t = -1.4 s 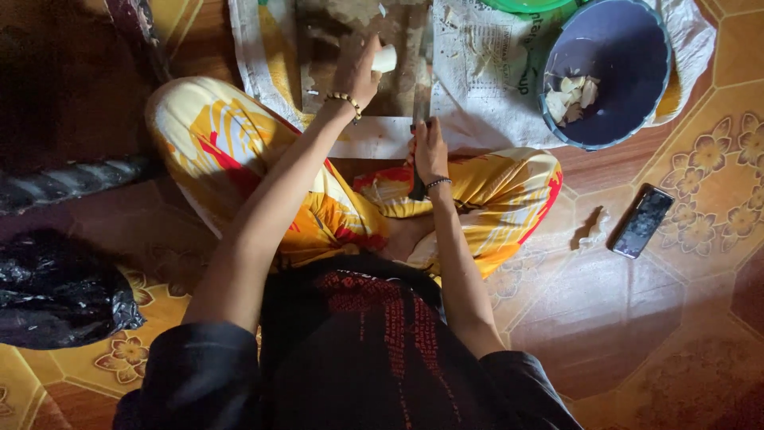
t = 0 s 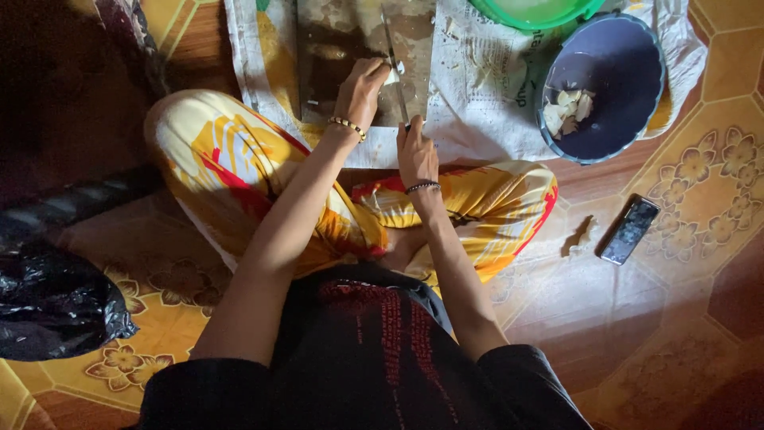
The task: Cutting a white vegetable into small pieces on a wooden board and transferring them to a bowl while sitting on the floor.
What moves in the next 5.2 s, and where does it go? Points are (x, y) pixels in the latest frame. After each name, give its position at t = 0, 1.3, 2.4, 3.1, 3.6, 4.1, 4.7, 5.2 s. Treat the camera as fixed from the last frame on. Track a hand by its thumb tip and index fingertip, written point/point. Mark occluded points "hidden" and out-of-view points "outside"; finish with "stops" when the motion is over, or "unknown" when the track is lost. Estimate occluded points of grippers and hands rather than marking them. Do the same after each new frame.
right hand: (403, 126)/(414, 127) (399, 126)/(408, 127) (397, 116)/(405, 118) (399, 134)/(409, 130) (400, 126)/(411, 127) (392, 117)/(403, 115) (397, 130)/(410, 128) (401, 124)/(410, 126)

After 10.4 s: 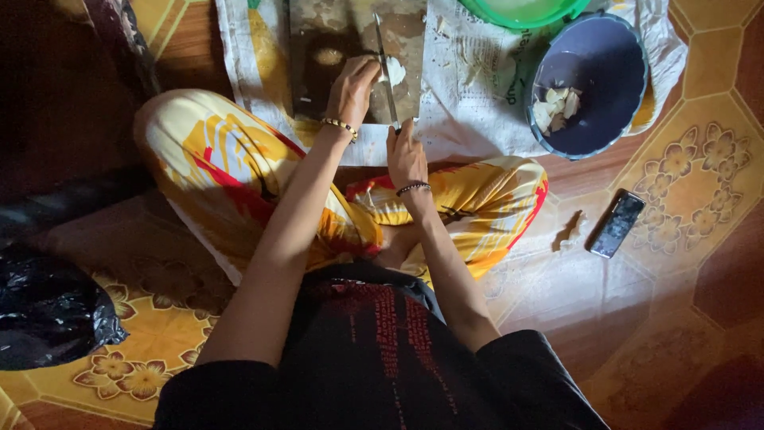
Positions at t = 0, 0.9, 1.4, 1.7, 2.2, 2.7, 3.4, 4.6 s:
kitchen knife: (387, 79) (387, 75) (384, 74) (386, 75) (384, 73) (384, 73) (385, 79) (383, 62)

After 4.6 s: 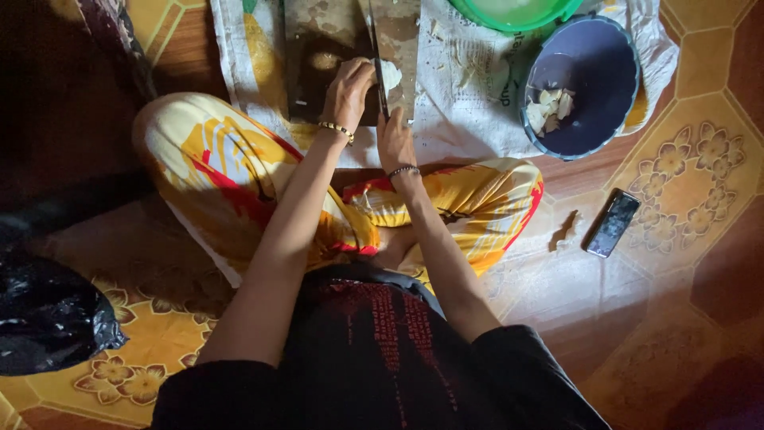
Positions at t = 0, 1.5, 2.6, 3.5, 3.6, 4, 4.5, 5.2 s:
kitchen knife: (378, 66) (383, 86) (383, 90) (379, 83) (379, 88) (387, 81) (381, 84) (381, 86)
right hand: (383, 118)/(392, 121) (388, 138)/(399, 132) (385, 142)/(395, 142) (378, 136)/(394, 128) (378, 133)/(391, 129) (387, 130)/(397, 130) (382, 133)/(391, 135) (384, 140)/(393, 140)

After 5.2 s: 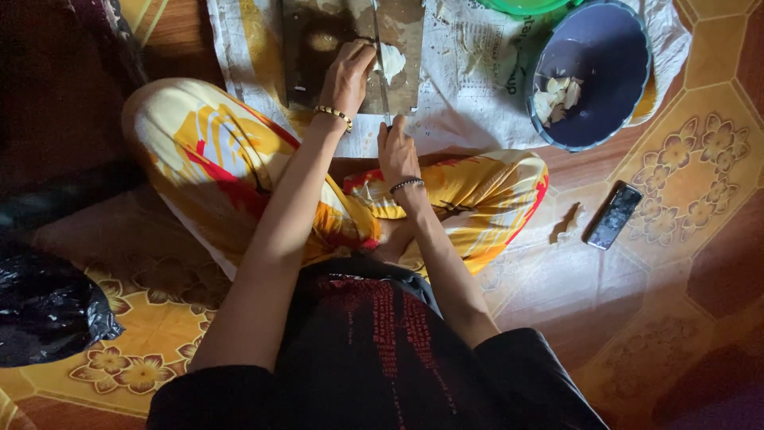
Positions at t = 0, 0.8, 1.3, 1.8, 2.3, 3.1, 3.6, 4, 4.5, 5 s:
kitchen knife: (382, 69) (380, 58) (381, 65) (380, 56) (385, 61) (378, 51) (381, 65) (380, 64) (382, 71) (382, 60)
right hand: (384, 126)/(394, 127) (382, 108)/(398, 102) (383, 120)/(395, 119) (379, 111)/(386, 114) (387, 118)/(398, 119) (379, 110)/(388, 105) (383, 118)/(395, 119) (382, 119)/(395, 116) (385, 126)/(396, 125) (385, 115)/(395, 116)

